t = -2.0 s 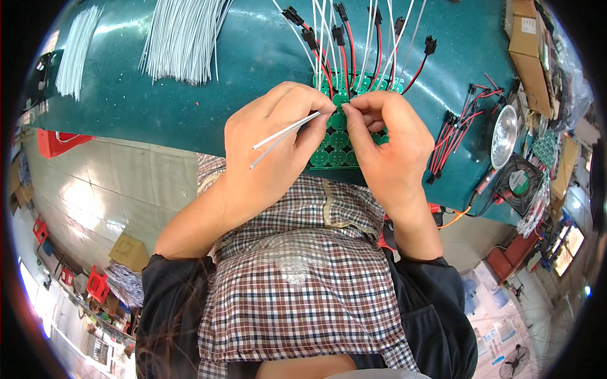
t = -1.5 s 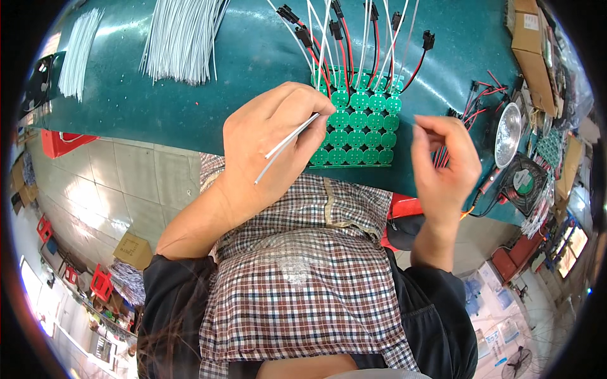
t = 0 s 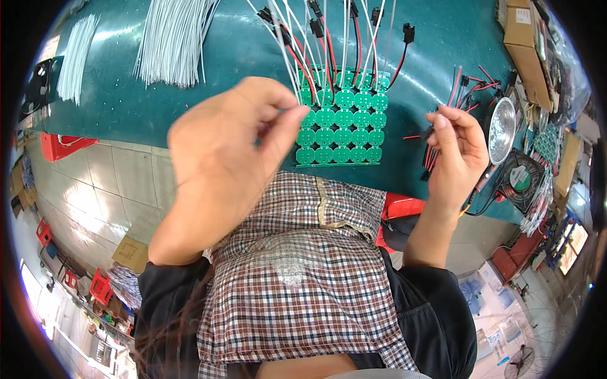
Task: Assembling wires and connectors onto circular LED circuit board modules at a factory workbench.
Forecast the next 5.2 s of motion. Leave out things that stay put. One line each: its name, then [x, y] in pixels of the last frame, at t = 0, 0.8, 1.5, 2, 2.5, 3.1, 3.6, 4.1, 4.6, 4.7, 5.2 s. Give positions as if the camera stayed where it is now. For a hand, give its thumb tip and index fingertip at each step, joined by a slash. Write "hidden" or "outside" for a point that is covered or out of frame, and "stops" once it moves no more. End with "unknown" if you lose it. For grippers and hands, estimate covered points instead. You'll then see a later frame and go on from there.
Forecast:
red-black wire with black connector: [446, 121] [405, 133] [393, 135] [390, 122] [362, 73] [342, 66] stops
red-black wire with black connector: hidden hidden hidden hidden hidden hidden [423, 136] [439, 124] [442, 127] [447, 111] [412, 132]
pair of white wires: hidden hidden [149, 50] [137, 90] [260, 157] [293, 144] [306, 127] [333, 48] [333, 56] stops
left hand: [288, 107]/[282, 104] [76, 75]/[69, 81] [153, 48]/[149, 57] [180, 91]/[179, 78] [303, 121]/[306, 110] [325, 115]/[328, 108] [330, 111]/[326, 108] [331, 100]/[321, 99] [315, 105]/[308, 100] [256, 81]/[247, 77] [79, 76]/[75, 81]
right hand: [440, 119]/[443, 102] [378, 122]/[378, 112] [374, 123]/[375, 112] [375, 114]/[373, 106] [359, 103]/[368, 98] [394, 119]/[389, 108] [426, 138]/[430, 131] [433, 123]/[441, 120] [441, 119]/[440, 100] [432, 111]/[431, 98] [384, 123]/[385, 114]

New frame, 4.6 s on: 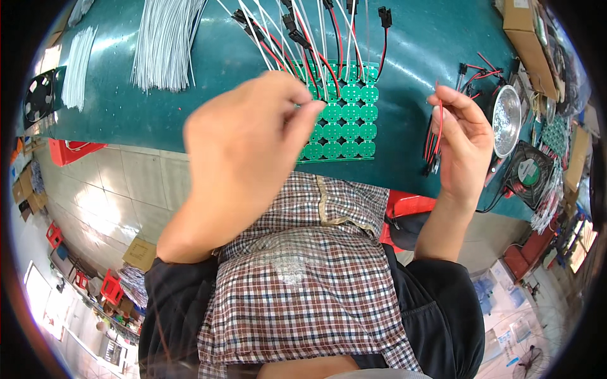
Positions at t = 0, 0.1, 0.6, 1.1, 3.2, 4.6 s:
red-black wire with black connector: [441, 118] [446, 102] [407, 123] [409, 117] [341, 59] [347, 60]
pair of white wires: hidden hidden hidden [86, 74] [298, 123] [336, 42]
left hand: [305, 101]/[296, 97] [244, 81]/[235, 77] [84, 84]/[80, 89] [87, 81]/[80, 88] [336, 109]/[338, 101] [338, 100]/[329, 97]
right hand: [439, 110]/[437, 90] [430, 103]/[429, 90] [380, 117]/[380, 107] [382, 115]/[383, 105] [365, 105]/[367, 96] [433, 116]/[434, 117]

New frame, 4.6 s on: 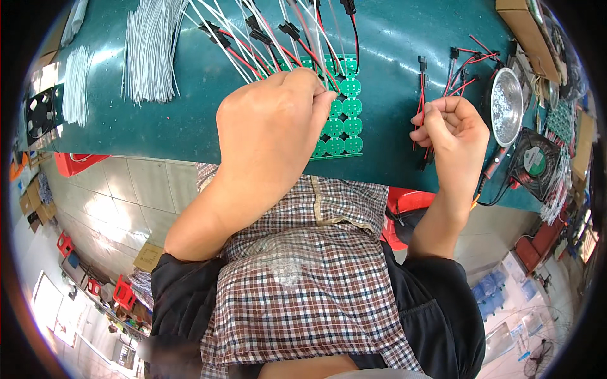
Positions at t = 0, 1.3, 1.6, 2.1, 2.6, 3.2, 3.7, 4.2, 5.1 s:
red-black wire with black connector: [421, 99] [411, 94] [391, 105] [373, 65] [346, 56] [363, 53] stops
red-black wire with black connector: hidden hidden hidden hidden [427, 94] [417, 99] [437, 89] [436, 91] [442, 98]
pair of white wires: hidden hidden [86, 91] [136, 75] [111, 75] [194, 147] [295, 137] [297, 138] [306, 92]
left hand: [321, 96]/[311, 95] [86, 97]/[81, 103] [87, 102]/[82, 108] [140, 70]/[136, 72] [120, 78]/[119, 80] [254, 107]/[255, 98] [331, 103]/[332, 97] [328, 103]/[330, 97] [342, 101]/[330, 99]
right hand: [426, 106]/[428, 107] [377, 97]/[382, 94] [375, 101]/[379, 94] [373, 98]/[379, 84] [362, 96]/[373, 95] [417, 110]/[425, 110] [427, 95]/[428, 89] [424, 96]/[426, 91] [430, 98]/[432, 91]

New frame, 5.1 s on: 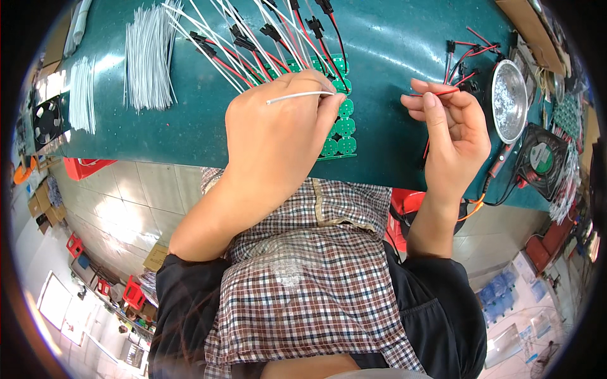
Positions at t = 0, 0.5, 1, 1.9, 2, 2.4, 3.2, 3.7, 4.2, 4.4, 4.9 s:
red-black wire with black connector: [439, 94] [439, 97] [356, 128] [337, 124] [335, 125] [329, 121] [274, 90] [262, 89] stops
red-black wire with black connector: hidden hidden hidden hidden hidden hidden hidden hidden [438, 106] [446, 112] [453, 107]
pair of white wires: [302, 94] [301, 38] [318, 50] hidden hidden hidden hidden hidden hidden hidden hidden
pair of white wires: hidden hidden hidden [143, 76] [151, 72] [132, 81] [204, 131] [221, 149] [221, 149] [220, 150] [230, 125]
left hand: [338, 101]/[325, 99] [330, 94]/[313, 94] [115, 82]/[110, 87] [142, 73]/[140, 73] [152, 68]/[150, 72] [139, 74]/[139, 80] [244, 133]/[238, 124] [272, 128]/[267, 120] [264, 126]/[263, 120] [270, 128]/[264, 122] [274, 127]/[267, 123]
right hand: [427, 94]/[430, 87] [414, 97]/[421, 91] [332, 124]/[337, 119] [323, 124]/[328, 119] [320, 126]/[325, 120] [316, 123]/[322, 117] [307, 122]/[306, 118] [382, 122]/[389, 121] [428, 113]/[435, 116] [431, 101]/[437, 105] [458, 108]/[457, 86]

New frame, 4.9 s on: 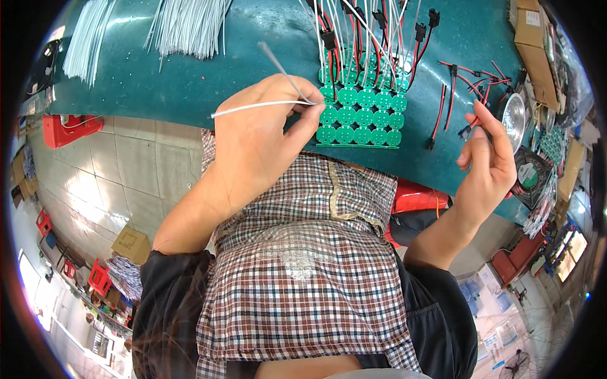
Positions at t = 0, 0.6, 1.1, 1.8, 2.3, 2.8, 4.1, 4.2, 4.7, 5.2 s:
red-black wire with black connector: [473, 122] [439, 121] [398, 132] [398, 126] [396, 128] [389, 114] [351, 69] stops
red-black wire with black connector: [439, 117] [439, 117] [439, 117] [439, 117] [439, 117] [439, 117] [439, 117] [439, 117] [439, 121] [467, 123]
pair of white wires: [280, 93] [319, 49] [323, 51] [323, 51] [323, 51] [323, 51] hidden hidden hidden hidden
pair of white wires: hidden hidden hidden [89, 55] [166, 21] [173, 23] [278, 134] [279, 136] [280, 136] [283, 146]
left hand: [314, 107]/[311, 102] [321, 106]/[302, 101] [147, 36]/[140, 36] [89, 56]/[79, 61] [169, 17]/[160, 24] [178, 19]/[170, 28] [321, 114]/[323, 107] stops
right hand: [478, 124]/[479, 107] [421, 116]/[423, 107] [370, 119]/[370, 110] [373, 117]/[371, 109] [374, 118]/[375, 110] [367, 110]/[368, 101] [381, 113]/[392, 112] [412, 120]/[423, 120] [434, 135]/[439, 140] [453, 130]/[459, 119]

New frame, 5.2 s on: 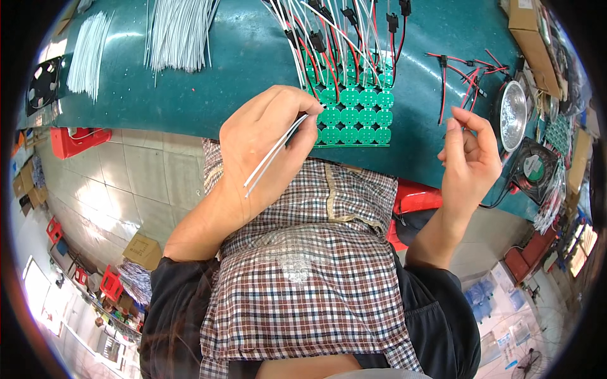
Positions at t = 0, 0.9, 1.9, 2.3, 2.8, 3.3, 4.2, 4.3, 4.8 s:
red-black wire with black connector: [464, 116] [453, 116] [405, 114] [392, 113] [369, 75] [352, 71] hidden hidden hidden
red-black wire with black connector: [470, 104] [470, 104] [470, 104] [470, 104] [470, 104] [470, 104] [472, 83] [480, 98] [453, 105]
pair of white wires: [277, 149] [305, 46] [320, 59] hidden hidden hidden hidden hidden hidden
pair of white wires: hidden hidden hidden [101, 72] [161, 37] [154, 39] [125, 47] [119, 39] [173, 90]
left hand: [310, 116]/[311, 109] [323, 106]/[312, 105] [94, 73]/[87, 76] [99, 70]/[92, 77] [164, 34]/[159, 42] [148, 45]/[146, 45] [139, 52]/[132, 63] [129, 48]/[129, 51] [210, 88]/[211, 79]
right hand: [450, 124]/[455, 112] [415, 107]/[419, 99] [371, 107]/[375, 101] [370, 107]/[376, 102] [365, 106]/[372, 98] [407, 99]/[413, 98] [447, 98]/[456, 98] [443, 100]/[454, 95] [417, 100]/[422, 97]

